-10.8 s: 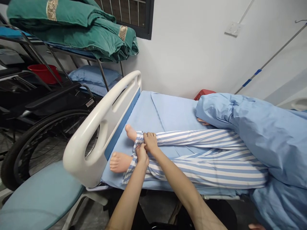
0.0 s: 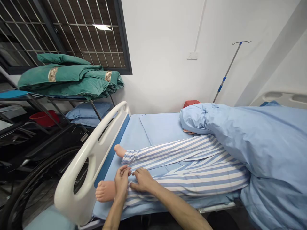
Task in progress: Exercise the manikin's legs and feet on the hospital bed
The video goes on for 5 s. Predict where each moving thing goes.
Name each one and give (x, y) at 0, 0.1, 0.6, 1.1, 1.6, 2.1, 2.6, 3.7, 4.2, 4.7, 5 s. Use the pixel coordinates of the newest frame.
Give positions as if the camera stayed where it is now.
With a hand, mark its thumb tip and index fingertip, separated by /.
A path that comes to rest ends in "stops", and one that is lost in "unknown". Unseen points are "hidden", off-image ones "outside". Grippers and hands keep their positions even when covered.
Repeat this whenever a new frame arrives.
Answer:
manikin leg in striped pajamas: (175, 183) (175, 187) (179, 194) outside (238, 176) (222, 204) (178, 197) (220, 146) (204, 144) (186, 185) (176, 186)
left hand: (129, 168)/(125, 167) (127, 183)/(125, 182) (125, 213)/(122, 212) (105, 213)/(118, 198) (227, 112)/(187, 98) unknown

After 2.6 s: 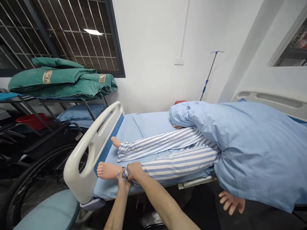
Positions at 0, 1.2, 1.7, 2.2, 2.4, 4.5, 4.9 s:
manikin leg in striped pajamas: (163, 167) (185, 121) (176, 121) (167, 154) (163, 163) (168, 148) (163, 162)
left hand: (126, 168)/(126, 168) (170, 80)/(154, 82) (161, 86)/(154, 91) (127, 146)/(125, 147) (128, 161)/(127, 160) (126, 139)/(124, 138) (126, 160)/(126, 158)
right hand: (128, 180)/(129, 168) (170, 93)/(167, 93) (161, 95)/(163, 101) (127, 158)/(130, 150) (130, 171)/(131, 161) (128, 147)/(132, 137) (130, 167)/(132, 158)

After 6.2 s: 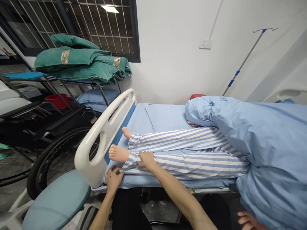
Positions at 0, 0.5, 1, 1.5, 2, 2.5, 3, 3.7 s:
left hand: (122, 171)/(122, 172) (138, 161)/(139, 159) (117, 147)/(119, 149) (116, 149)/(116, 148) unknown
right hand: (138, 166)/(139, 156) (138, 170)/(139, 158) (165, 154)/(165, 152) (171, 161)/(173, 155) (170, 163)/(174, 159) (170, 162)/(174, 159) (183, 155)/(182, 156) (184, 156)/(185, 158)

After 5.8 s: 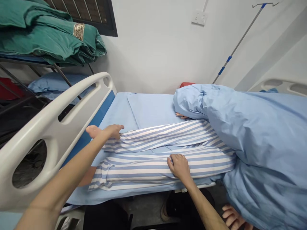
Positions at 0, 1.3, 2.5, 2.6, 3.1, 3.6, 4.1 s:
left hand: (120, 139)/(126, 129) (115, 143)/(121, 131) (91, 181)/(105, 169) (86, 182)/(102, 168) (120, 168)/(121, 158) (122, 140)/(124, 128) (120, 140)/(123, 134)
right hand: (170, 158)/(171, 160) (170, 158)/(171, 160) (170, 159)/(172, 160) (171, 159)/(172, 161) (171, 160)/(171, 161) (163, 150)/(161, 148) (161, 152)/(162, 155)

